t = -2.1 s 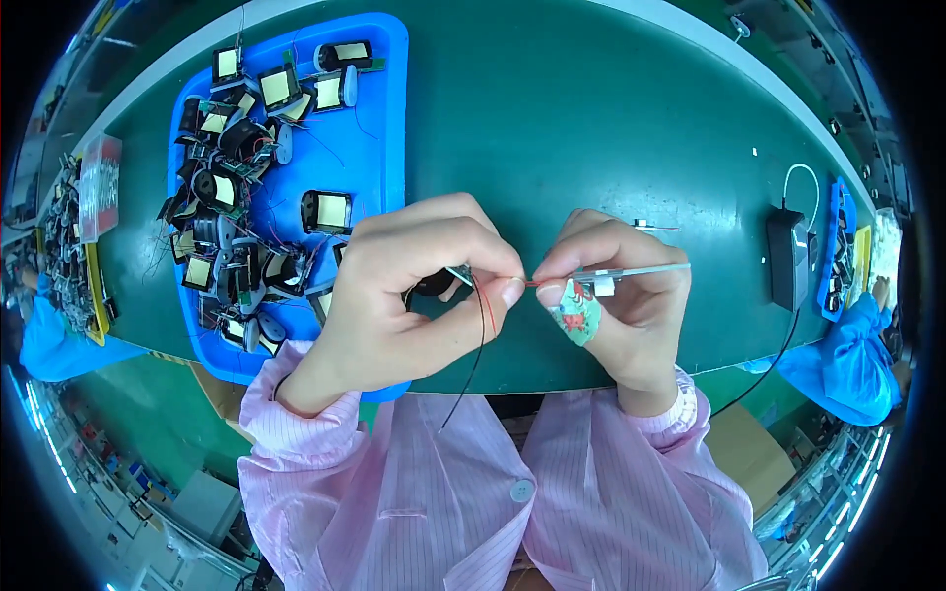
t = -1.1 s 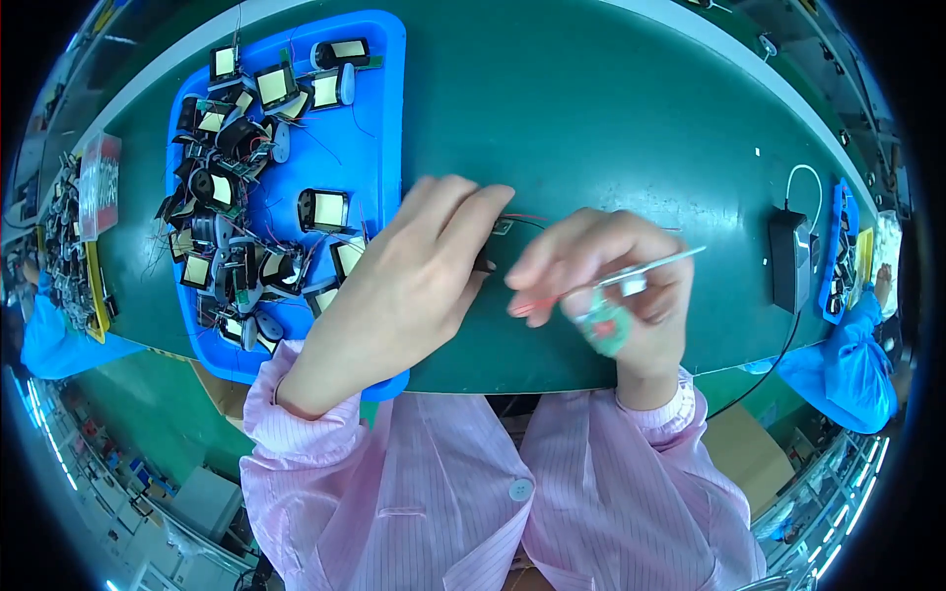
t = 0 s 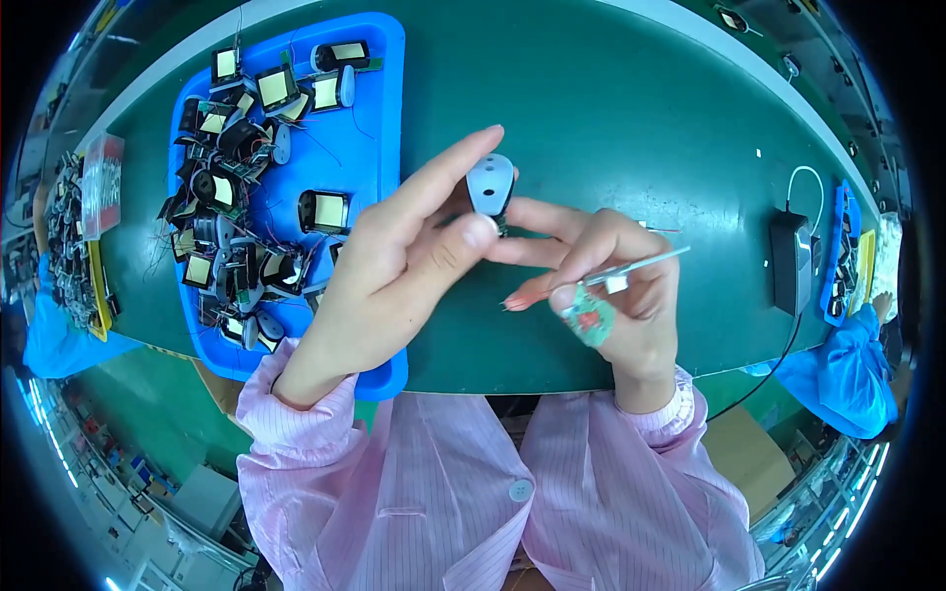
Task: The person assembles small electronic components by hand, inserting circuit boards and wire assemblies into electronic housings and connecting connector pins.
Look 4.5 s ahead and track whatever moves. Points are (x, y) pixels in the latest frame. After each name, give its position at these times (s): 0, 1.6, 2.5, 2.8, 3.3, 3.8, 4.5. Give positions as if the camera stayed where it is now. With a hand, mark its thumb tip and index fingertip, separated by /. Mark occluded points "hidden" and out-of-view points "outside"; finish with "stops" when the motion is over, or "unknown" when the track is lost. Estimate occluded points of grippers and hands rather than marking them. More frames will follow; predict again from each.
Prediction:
black housing with grey cap: (489, 189) (508, 255) (507, 258) (504, 260) (504, 267) (506, 274) (507, 281)
metal rod with red wires: (613, 273) (607, 296) (598, 299) (598, 314) (593, 319) (589, 321) (589, 335)
left hand: (492, 221)/(499, 145) (507, 265)/(529, 223) (506, 269)/(528, 226) (500, 280)/(524, 229) (510, 286)/(525, 236) (517, 290)/(527, 249) (500, 297)/(529, 252)
right hand: (561, 301)/(561, 280) (555, 282)/(574, 262) (559, 275)/(573, 258) (553, 289)/(578, 267) (555, 293)/(571, 273) (564, 296)/(574, 283) (565, 302)/(575, 291)

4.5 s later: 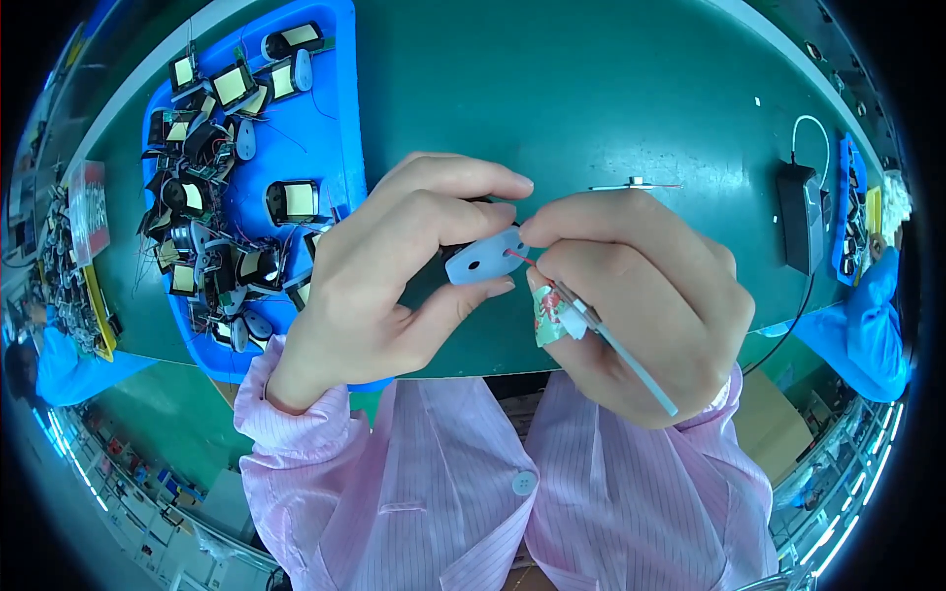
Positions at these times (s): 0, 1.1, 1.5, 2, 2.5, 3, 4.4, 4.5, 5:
black housing with grey cap: (482, 254) (483, 256) (482, 258) (481, 263) (491, 249) (477, 258) (496, 248) (494, 243) (466, 235)
metal rod with red wires: (579, 309) (596, 281) (603, 276) (576, 308) (597, 279) (542, 262) (533, 256) (526, 251) (522, 240)
left hand: (479, 273)/(501, 219) (471, 281)/(501, 218) (466, 281)/(500, 217) (480, 276)/(505, 219) (492, 275)/(516, 184) (493, 274)/(502, 208) (500, 272)/(515, 208) (495, 268)/(511, 204) (480, 274)/(503, 205)
right hand: (550, 273)/(557, 259) (546, 276)/(556, 245) (551, 273)/(560, 246) (536, 279)/(544, 255) (570, 317)/(600, 249) (571, 284)/(575, 256) (579, 288)/(548, 275) (582, 280)/(553, 258) (549, 263)/(542, 247)

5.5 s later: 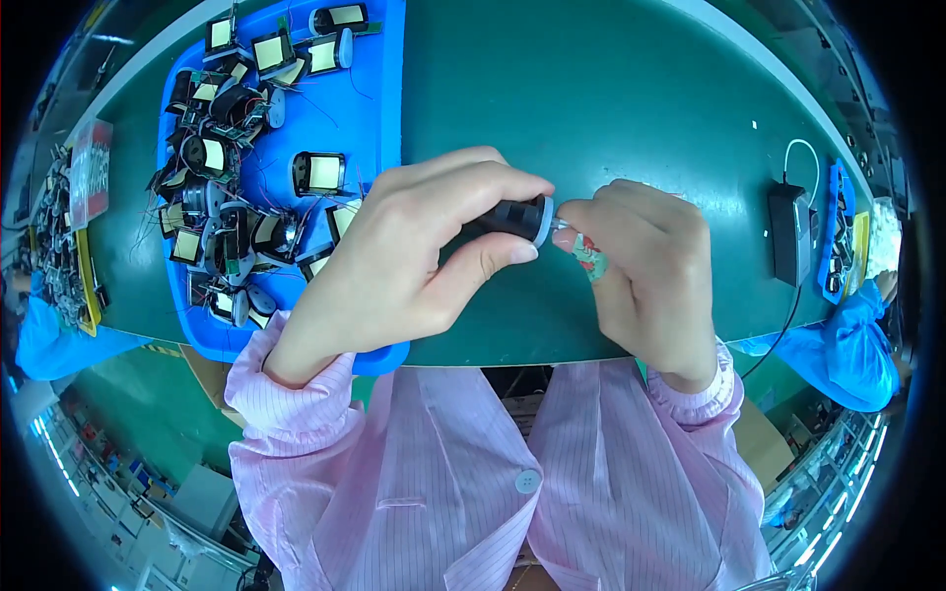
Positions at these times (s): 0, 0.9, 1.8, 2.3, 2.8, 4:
black housing with grey cap: (319, 173) (319, 173) (419, 197) (467, 242) (446, 242) (493, 213)
metal rod with red wires: (648, 188) (648, 188) (653, 212) (587, 222) (611, 225) (632, 183)
left hand: (516, 248)/(547, 192) (313, 165)/(281, 159) (417, 166)/(482, 151) (540, 265)/(535, 252) (520, 252)/(525, 247) (488, 195)/(509, 151)
right hand: (594, 252)/(572, 223) outside (663, 238)/(658, 196) (621, 237)/(602, 197) (581, 246)/(583, 193) (577, 205)/(575, 181)

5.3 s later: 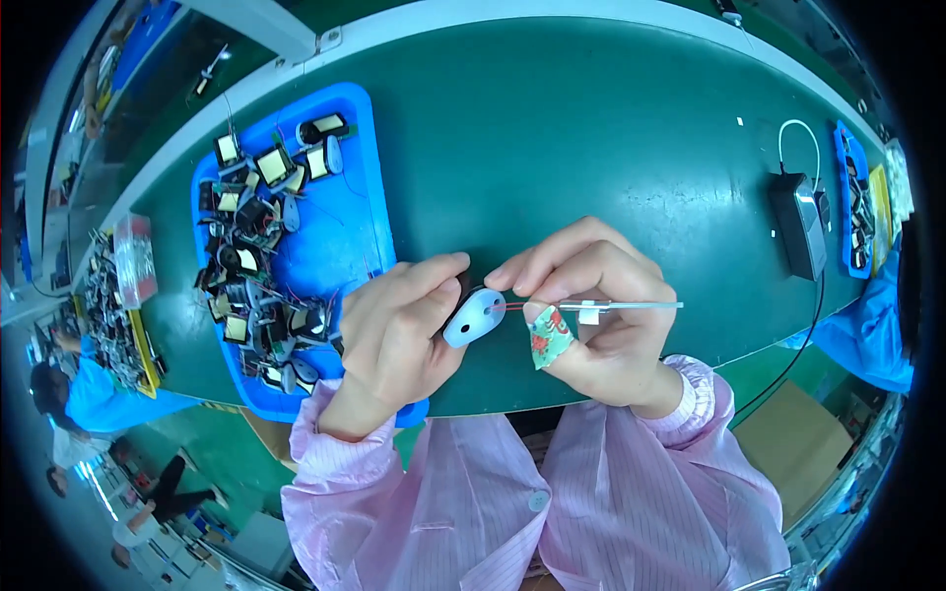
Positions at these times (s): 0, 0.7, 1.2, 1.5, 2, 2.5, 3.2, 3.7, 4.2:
black housing with grey cap: (471, 315) (502, 316) (503, 311) (502, 311) (499, 309) (501, 298) (433, 310) (371, 326) (385, 314)
metal rod with red wires: (588, 307) (601, 337) (593, 335) (586, 343) (572, 357) (578, 323) (502, 305) (464, 299) (467, 296)
left hand: (480, 290)/(452, 284) (459, 288)/(442, 281) (453, 284)/(448, 276) (452, 285)/(449, 280) (447, 287)/(449, 285) (474, 301)/(480, 245) (500, 332)/(498, 253) (495, 334)/(477, 256) (473, 298)/(479, 252)
right hand: (527, 310)/(545, 304) (512, 334)/(527, 322) (511, 333)/(530, 319) (513, 338)/(534, 323) (510, 349)/(531, 330) (513, 323)/(525, 305) (533, 313)/(531, 249) (549, 271)/(538, 255) (563, 287)/(528, 268)

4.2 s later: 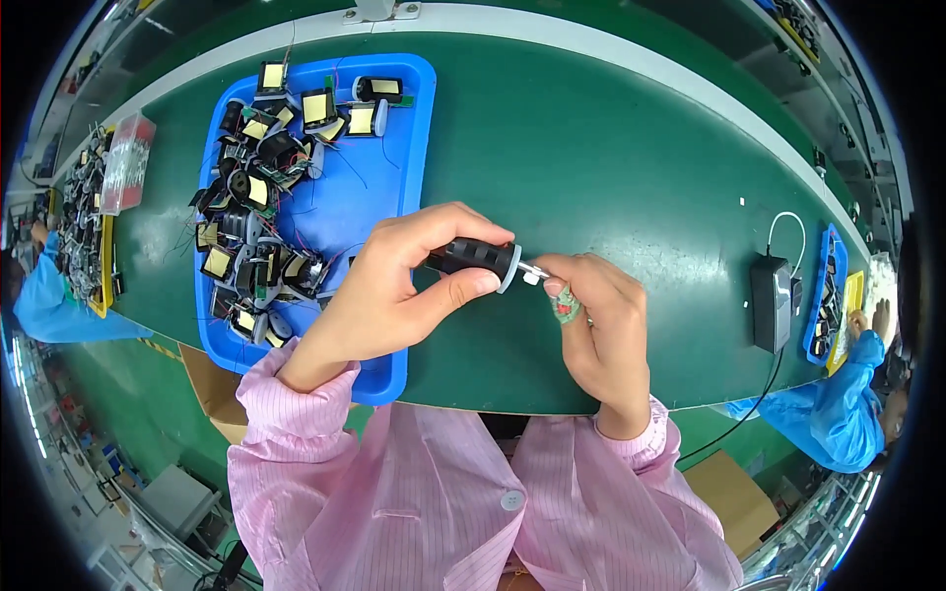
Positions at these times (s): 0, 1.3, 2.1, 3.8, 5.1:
black housing with grey cap: (480, 262) (552, 150) (832, 175) stops
metal rod with red wires: (534, 272) (589, 168) (637, 22) (637, 22) hidden
black housing with grey cap: (364, 269) (364, 269) (414, 235) (444, 289) (491, 266)
metal rod with red wires: (634, 317) (634, 317) (586, 323) (577, 280) (630, 279)
left hand: (490, 288)/(508, 246) (368, 274)/(358, 247) (406, 234)/(398, 221) (494, 286)/(496, 280) (509, 285)/(488, 252)
right hand: (567, 299)/(546, 273) (611, 164)/(600, 180) (600, 334)/(604, 323) (512, 298)/(516, 281) (544, 278)/(555, 264)

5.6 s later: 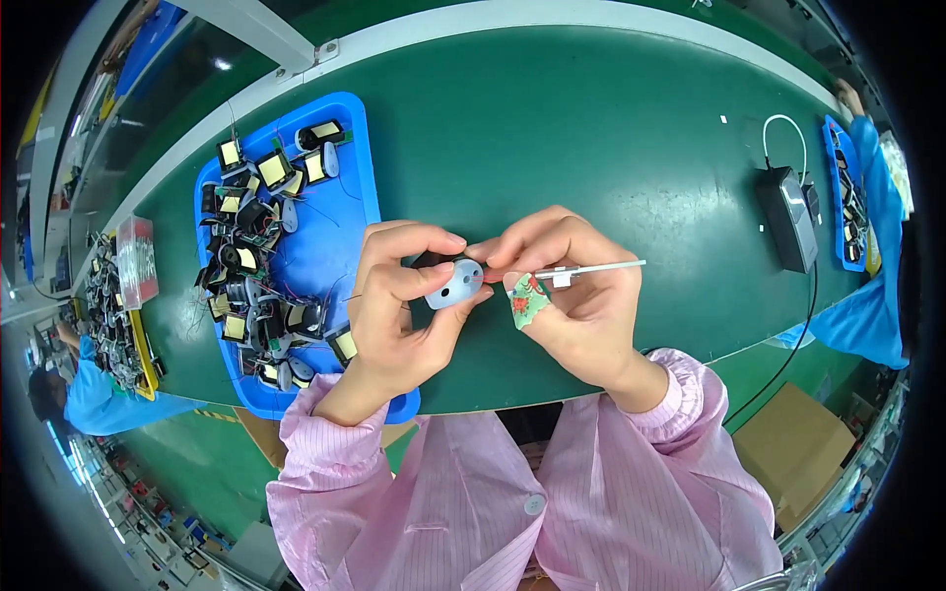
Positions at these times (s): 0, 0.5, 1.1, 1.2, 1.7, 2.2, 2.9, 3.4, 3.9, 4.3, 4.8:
black housing with grey cap: (452, 284) (446, 304) (447, 329) (447, 332) (454, 317) (467, 284) (484, 300) (477, 319) (470, 310) (470, 299) (460, 290)
metal rod with red wires: (562, 275) (536, 327) (535, 360) (529, 365) (515, 334) (513, 282) (526, 288) (519, 316) (508, 309) (512, 296) (507, 284)
left hand: (482, 284)/(445, 272) (475, 297)/(448, 295) (478, 317)/(451, 328) (479, 319)/(454, 331) (492, 306)/(452, 309) (480, 293)/(480, 245) (517, 334)/(506, 270) (500, 342)/(500, 302) (499, 334)/(495, 298) (502, 322)/(501, 282) (478, 298)/(491, 266)
right hand: (509, 294)/(519, 276) (493, 322)/(505, 307) (491, 346)/(510, 340) (490, 348)/(509, 342) (493, 349)/(503, 305) (552, 291)/(535, 276) (549, 299)/(544, 291) (557, 324)/(539, 321) (538, 319)/(532, 316) (551, 306)/(531, 300) (554, 298)/(523, 284)

